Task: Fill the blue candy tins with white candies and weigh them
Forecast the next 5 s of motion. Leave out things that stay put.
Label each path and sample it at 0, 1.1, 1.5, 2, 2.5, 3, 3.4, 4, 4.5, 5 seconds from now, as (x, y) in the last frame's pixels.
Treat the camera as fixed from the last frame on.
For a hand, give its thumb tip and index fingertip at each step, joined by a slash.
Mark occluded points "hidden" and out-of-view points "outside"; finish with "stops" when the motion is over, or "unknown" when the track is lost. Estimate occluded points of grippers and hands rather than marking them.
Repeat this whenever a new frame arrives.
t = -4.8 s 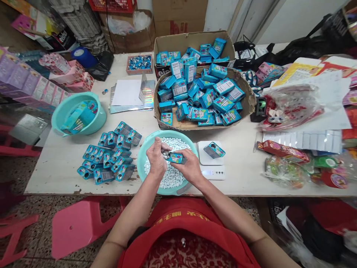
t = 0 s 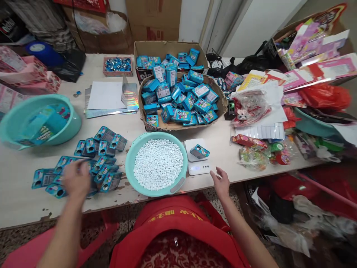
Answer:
blue candy tin: (199, 152) (177, 153) (186, 153) (200, 151) (199, 149) (199, 149) (192, 146) hidden hidden hidden
bunch of blue candy tins: (89, 164) (89, 164) (89, 164) (89, 164) (89, 164) (89, 164) (89, 164) (82, 178) (89, 174) (79, 170)
left hand: (95, 161)/(95, 162) (159, 144)/(162, 145) (164, 147)/(163, 145) (158, 160)/(155, 159) (164, 154)/(161, 154) (168, 156)/(167, 154) (175, 160)/(172, 145) (15, 215)/(2, 220) (0, 152)/(28, 153) (10, 126)/(29, 132)
right hand: (211, 171)/(215, 167) (175, 160)/(177, 152) (188, 159)/(191, 151) (205, 154)/(210, 147) (231, 163)/(231, 162) (217, 159)/(221, 152) (194, 152)/(195, 145) (118, 197)/(120, 172) (98, 190)/(107, 166) (91, 188)/(97, 161)

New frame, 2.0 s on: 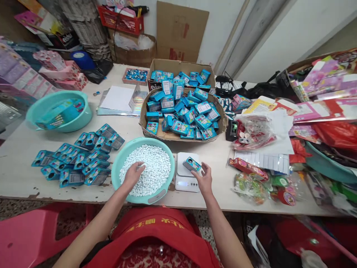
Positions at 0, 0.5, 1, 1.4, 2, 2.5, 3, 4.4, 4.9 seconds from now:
blue candy tin: (192, 165) (192, 164) (192, 164) (182, 158) hidden hidden hidden hidden hidden
bunch of blue candy tins: (80, 158) (80, 158) (80, 158) (80, 158) (73, 165) (80, 163) (74, 156) (69, 161) (65, 160)
left hand: (145, 165)/(144, 163) (152, 160)/(151, 159) (156, 163)/(157, 161) (159, 169)/(159, 153) (13, 184)/(3, 185) (22, 128)/(43, 134) (37, 109)/(50, 116) (83, 180)/(55, 182) (79, 177)/(51, 180)
right hand: (194, 169)/(202, 163) (222, 186)/(224, 185) (207, 178)/(213, 172) (179, 164)/(183, 157) (101, 192)/(110, 168) (86, 180)/(100, 160) (80, 176)/(94, 153) (81, 166)/(98, 142) (81, 164)/(88, 144)

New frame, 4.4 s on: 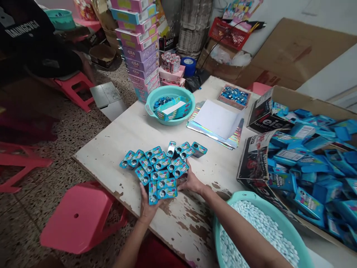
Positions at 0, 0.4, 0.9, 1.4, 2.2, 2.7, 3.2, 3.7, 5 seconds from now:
bunch of blue candy tins: (159, 170) (154, 165) (143, 158) (139, 150) (141, 151) (144, 149) (140, 147) (136, 142) (144, 143)
left hand: (162, 196)/(138, 183) (159, 190)/(136, 178) (150, 178)/(124, 169) (147, 171)/(122, 162) (146, 176)/(120, 168) (145, 177)/(115, 165) (143, 170)/(115, 158) (158, 174)/(127, 167) (272, 238)/(267, 220)
right hand: (176, 189)/(187, 158) (170, 180)/(174, 153) (159, 172)/(164, 146) (156, 164)/(162, 141) (178, 162)/(181, 136) (168, 162)/(168, 132) (161, 160)/(158, 130) (159, 164)/(161, 149) outside

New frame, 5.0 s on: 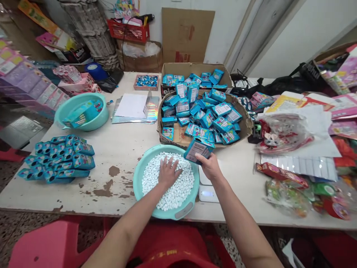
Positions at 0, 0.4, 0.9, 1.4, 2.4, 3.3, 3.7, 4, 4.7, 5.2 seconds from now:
blue candy tin: (198, 151) (198, 201) (186, 196) (175, 189) (177, 183) (177, 183) (190, 189) (189, 187) (176, 184) (179, 181)
left hand: (180, 170)/(178, 161) (174, 178)/(173, 176) (165, 164)/(169, 167) (166, 163)/(166, 166) (172, 159)/(169, 163) (172, 157)/(173, 162) (188, 169)/(186, 165) (173, 174)/(172, 175) (168, 157)/(166, 161) (171, 157)/(169, 164)
right hand: (195, 154)/(196, 150) (196, 197)/(199, 192) (179, 197)/(188, 190) (170, 190)/(175, 184) (169, 185)/(174, 178) (172, 185)/(177, 178) (186, 193)/(192, 184) (184, 189)/(190, 182) (170, 185)/(175, 179) (173, 183)/(177, 177)

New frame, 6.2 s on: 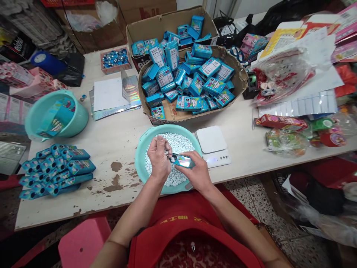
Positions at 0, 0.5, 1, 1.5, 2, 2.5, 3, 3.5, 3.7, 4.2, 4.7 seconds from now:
blue candy tin: (181, 161) (181, 162) (183, 158) (218, 134) stops
blue candy tin: (189, 103) (189, 103) (189, 103) (191, 100) (198, 127) (188, 180) (194, 172) (180, 158) (179, 158) stops
left hand: (162, 135)/(166, 144) (168, 138)/(167, 144) (168, 144)/(165, 143) (195, 102)/(187, 101) (195, 125)/(188, 119) (172, 148)/(167, 146) (167, 144)/(169, 147) (167, 137)/(167, 139) (166, 134)/(165, 138) (169, 133)/(168, 138) (172, 135)/(172, 138)
right hand: (176, 165)/(178, 156) (175, 165)/(178, 156) (180, 163)/(184, 153) (216, 133)/(220, 129) (193, 147)/(216, 117) (189, 186)/(183, 165) (192, 168)/(193, 160) (175, 161)/(177, 152) stops

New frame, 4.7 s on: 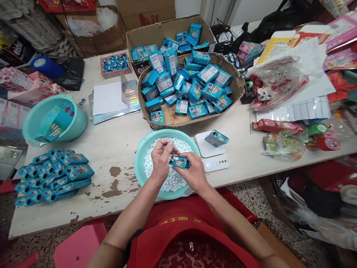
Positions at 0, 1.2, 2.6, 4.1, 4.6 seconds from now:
blue candy tin: (178, 162) (191, 163) (178, 164) (246, 161) (249, 157)
left hand: (171, 142)/(171, 144) (172, 160)/(172, 162) (166, 139)/(165, 145) (167, 145)/(167, 149) (168, 147)/(167, 148)
right hand: (175, 166)/(177, 157) (188, 167)/(193, 158) (175, 166)/(177, 158) (247, 162)/(253, 161) unknown

